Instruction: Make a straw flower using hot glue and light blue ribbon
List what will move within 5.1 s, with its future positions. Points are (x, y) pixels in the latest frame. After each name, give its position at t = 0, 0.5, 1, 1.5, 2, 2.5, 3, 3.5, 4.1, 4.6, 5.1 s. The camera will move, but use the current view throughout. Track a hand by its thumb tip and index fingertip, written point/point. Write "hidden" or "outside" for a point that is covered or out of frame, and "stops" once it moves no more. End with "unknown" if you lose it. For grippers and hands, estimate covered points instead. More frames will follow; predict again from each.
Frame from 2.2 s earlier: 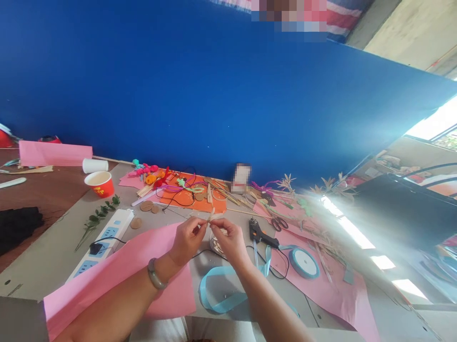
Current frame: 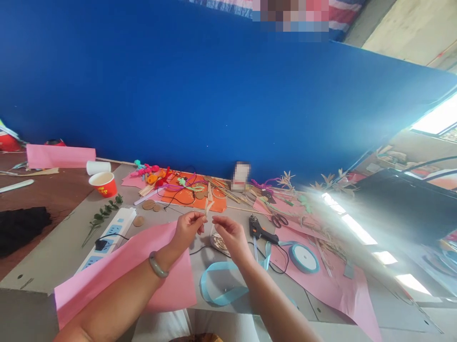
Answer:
straw flower: (208, 210) (208, 210) (211, 210) (209, 214) (208, 212) (208, 213) (210, 214) (213, 215) stops
left hand: (207, 217)/(206, 220) (209, 217)/(206, 220) (207, 217)/(208, 221) (211, 223)/(207, 227) (210, 222)/(205, 225) (210, 223)/(208, 226) (211, 223)/(210, 226) (213, 224)/(210, 229) (214, 226)/(212, 231) (213, 226)/(210, 227) (214, 225)/(210, 226)
right hand: (215, 224)/(212, 219) (205, 224)/(204, 228) (206, 224)/(206, 228) (206, 229)/(207, 235) (226, 227)/(224, 226) (246, 240)/(241, 238) (248, 240)/(245, 242) (237, 229)/(231, 230) (223, 224)/(222, 220) (219, 220)/(218, 225) (221, 218)/(221, 225)

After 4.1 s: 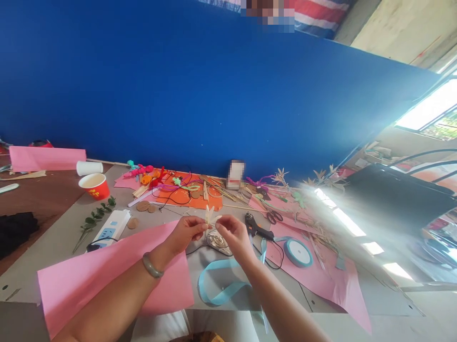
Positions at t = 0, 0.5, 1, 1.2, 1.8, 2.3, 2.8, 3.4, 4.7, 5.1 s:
left hand: (209, 225)/(207, 230) (209, 225)/(206, 226) (209, 224)/(206, 225) (209, 224)/(204, 220) (210, 227)/(205, 221) (210, 225)/(206, 225) (209, 225)/(206, 225) (208, 224)/(204, 221) (210, 227)/(205, 226) (211, 228)/(207, 226)
right hand: (218, 222)/(217, 219) (214, 218)/(214, 223) (216, 217)/(216, 223) (215, 217)/(215, 224) (210, 218)/(211, 226) (211, 219)/(212, 226) (211, 219)/(211, 226) (217, 222)/(221, 225) (210, 222)/(212, 225) (212, 218)/(213, 225)

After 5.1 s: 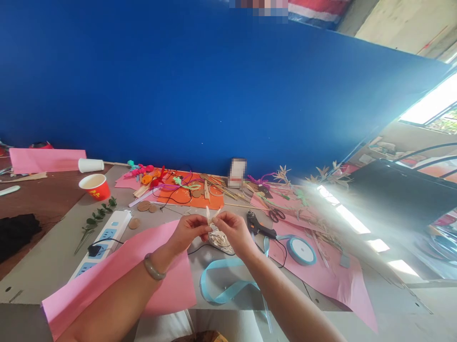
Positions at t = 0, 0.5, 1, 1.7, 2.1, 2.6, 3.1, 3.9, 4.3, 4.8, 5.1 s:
left hand: (212, 228)/(209, 225) (212, 227)/(210, 228) (212, 226)/(214, 229) (212, 225)/(206, 224) (212, 224)/(206, 225) (211, 223)/(207, 221) (210, 223)/(209, 224) (207, 220)/(204, 221) (207, 219)/(203, 222) (208, 222)/(204, 227) (208, 225)/(204, 229)
right hand: (213, 218)/(215, 224) (215, 216)/(217, 223) (215, 216)/(216, 223) (214, 215)/(216, 222) (216, 214)/(217, 221) (214, 216)/(215, 223) (213, 216)/(215, 224) (209, 224)/(211, 223) (202, 227)/(204, 231) (204, 229)/(204, 233) (204, 233)/(205, 237)

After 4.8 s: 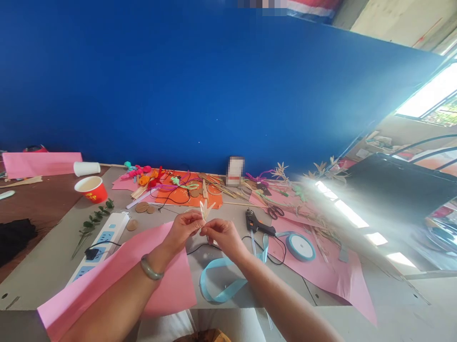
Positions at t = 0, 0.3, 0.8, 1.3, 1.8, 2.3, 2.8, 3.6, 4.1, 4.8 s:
straw flower: (205, 211) (205, 214) (206, 215) (204, 213) (205, 213) (207, 215) (208, 217) (208, 217) (208, 216) (212, 221)
black hot glue gun: (256, 223) (256, 223) (256, 223) (255, 224) (257, 222) (262, 229) (237, 239) (231, 236) (233, 235) (233, 220)
light blue ribbon: (230, 281) (230, 281) (230, 281) (230, 281) (230, 281) (317, 308) (309, 321) (305, 315) (303, 310) (272, 294)
left hand: (206, 221)/(202, 226) (206, 225)/(202, 229) (206, 225)/(201, 228) (205, 222)/(203, 226) (206, 223)/(203, 226) (208, 226)/(204, 228) (209, 227)/(206, 231) (209, 227)/(206, 230) (208, 226)/(206, 231) (211, 231)/(207, 235)
right hand: (202, 229)/(202, 233) (202, 233)/(203, 236) (203, 235)/(204, 237) (267, 233)/(264, 229) (268, 231)/(264, 222) (259, 236)/(261, 251) (233, 249)/(240, 266) (231, 246)/(240, 263) (231, 244)/(241, 266) (221, 229)/(220, 235)

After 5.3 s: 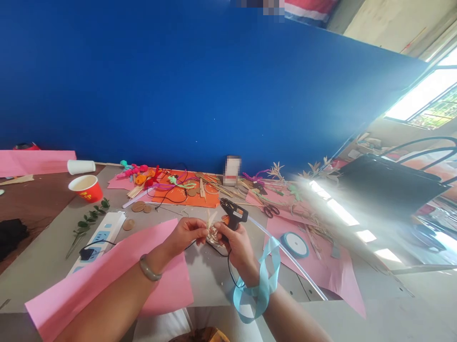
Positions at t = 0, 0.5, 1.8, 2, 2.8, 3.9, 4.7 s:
straw flower: (211, 220) (203, 210) (209, 220) (209, 219) (214, 224) stops
black hot glue gun: (234, 212) (240, 208) (223, 233) (225, 230) (244, 217) (241, 213) (237, 213)
light blue ribbon: (261, 285) (269, 277) (245, 302) (247, 295) (238, 305) stops
left hand: (210, 231)/(206, 235) (205, 219)/(204, 223) (208, 226)/(206, 230) (209, 226)/(207, 230) (210, 231)/(208, 233) (209, 227)/(206, 230) (210, 225)/(206, 231)
right hand: (217, 221)/(221, 223) (226, 224)/(231, 218) (219, 234)/(221, 229) (219, 232)/(222, 227) (221, 224)/(230, 221) (219, 221)/(227, 218) (215, 223)/(225, 220)

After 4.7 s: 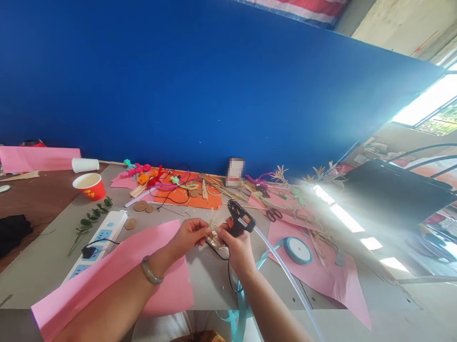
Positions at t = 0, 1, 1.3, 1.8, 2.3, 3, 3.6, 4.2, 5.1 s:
straw flower: (215, 224) (214, 222) (213, 222) (210, 218) stops
black hot glue gun: (241, 217) (240, 213) (240, 213) (244, 214) (226, 234) stops
left hand: (213, 228)/(208, 233) (213, 229)/(208, 229) (212, 228)/(208, 231) (209, 225)/(206, 228) stops
right hand: (218, 226)/(228, 222) (218, 222)/(226, 220) (218, 222)/(226, 219) (227, 217)/(226, 224) (219, 239)/(223, 245) (219, 239)/(222, 245) stops

